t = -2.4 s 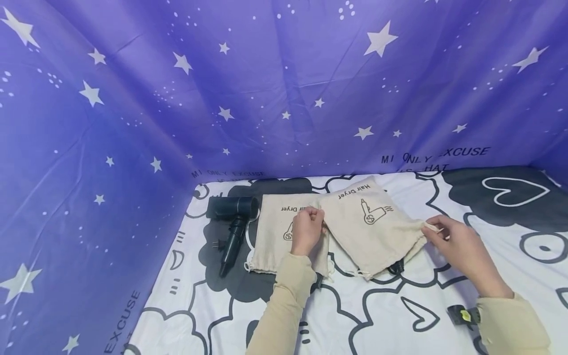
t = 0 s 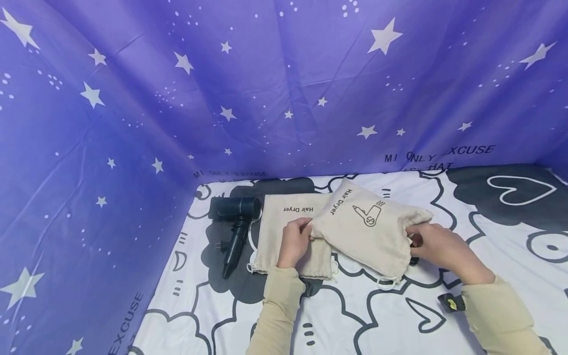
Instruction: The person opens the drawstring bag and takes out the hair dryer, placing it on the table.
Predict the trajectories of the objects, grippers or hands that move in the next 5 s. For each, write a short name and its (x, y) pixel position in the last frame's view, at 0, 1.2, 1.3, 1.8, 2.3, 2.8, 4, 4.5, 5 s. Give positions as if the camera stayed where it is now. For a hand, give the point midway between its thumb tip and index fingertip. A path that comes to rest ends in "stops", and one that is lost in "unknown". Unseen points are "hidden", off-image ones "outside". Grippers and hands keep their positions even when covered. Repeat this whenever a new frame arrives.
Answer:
white hair dryer with black cord: hidden (417, 237) (418, 238) (424, 238) (429, 237) (433, 237) (432, 236) (435, 236) (442, 239)
left hand: (319, 222) (319, 234) (319, 234) (318, 232) (317, 234) (315, 234) (328, 216) stops
right hand: (417, 250) (419, 237) (421, 237) (426, 239) (433, 240) (446, 241) (438, 238) (449, 240) (462, 242)

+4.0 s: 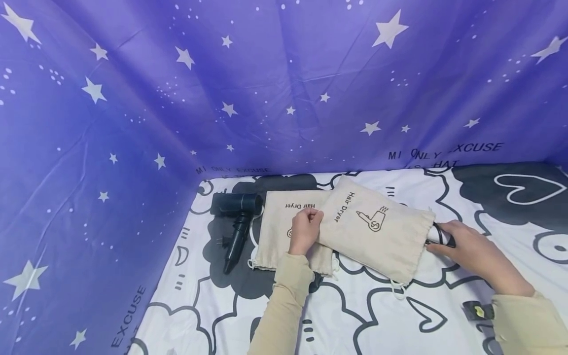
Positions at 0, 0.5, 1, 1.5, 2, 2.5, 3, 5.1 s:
white hair dryer with black cord: (436, 235) (438, 235) (446, 238) (450, 239) (445, 237) (447, 237) (451, 241) hidden
right hand: (442, 237) (452, 239) (466, 242) (480, 246) (458, 239) (463, 240) (478, 245) unknown

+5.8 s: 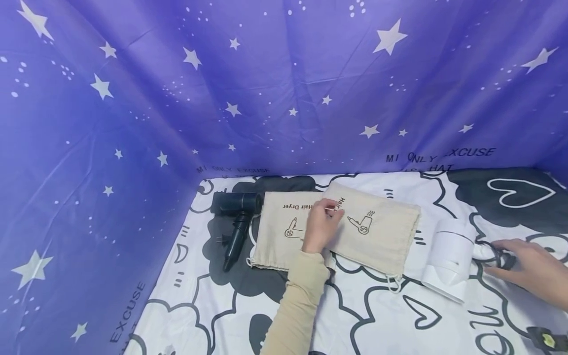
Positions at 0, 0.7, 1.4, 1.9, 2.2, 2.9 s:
white hair dryer with black cord: (453, 256) (452, 255) (445, 237) (442, 214) (442, 206) (444, 200)
left hand: (349, 208) (404, 255) (398, 268) (391, 277) (385, 282) (381, 292)
right hand: (501, 259) (501, 257) (492, 255) (489, 236) (487, 229) (476, 229)

